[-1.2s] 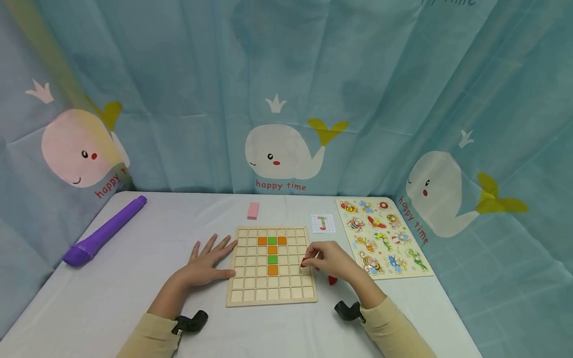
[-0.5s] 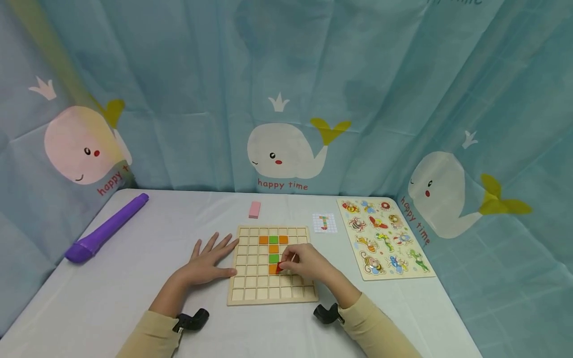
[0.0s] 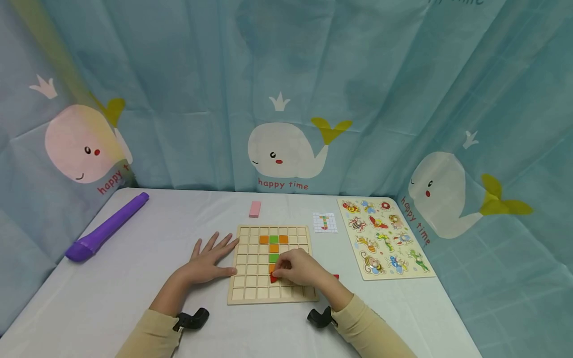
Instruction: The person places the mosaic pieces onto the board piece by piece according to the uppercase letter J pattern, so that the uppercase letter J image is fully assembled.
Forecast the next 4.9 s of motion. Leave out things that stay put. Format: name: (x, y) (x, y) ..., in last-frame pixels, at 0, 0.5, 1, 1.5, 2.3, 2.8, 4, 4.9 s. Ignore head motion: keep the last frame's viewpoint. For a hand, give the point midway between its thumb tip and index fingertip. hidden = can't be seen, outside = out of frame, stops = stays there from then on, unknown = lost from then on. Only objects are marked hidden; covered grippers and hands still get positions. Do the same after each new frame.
red quarter-circle mosaic piece: (336, 277) (336, 277) (336, 277) hidden hidden (332, 276) (310, 268) (268, 278)
right hand: (268, 278) (266, 280) (270, 276) (282, 272) (321, 278) (324, 281) (303, 275) (264, 283)

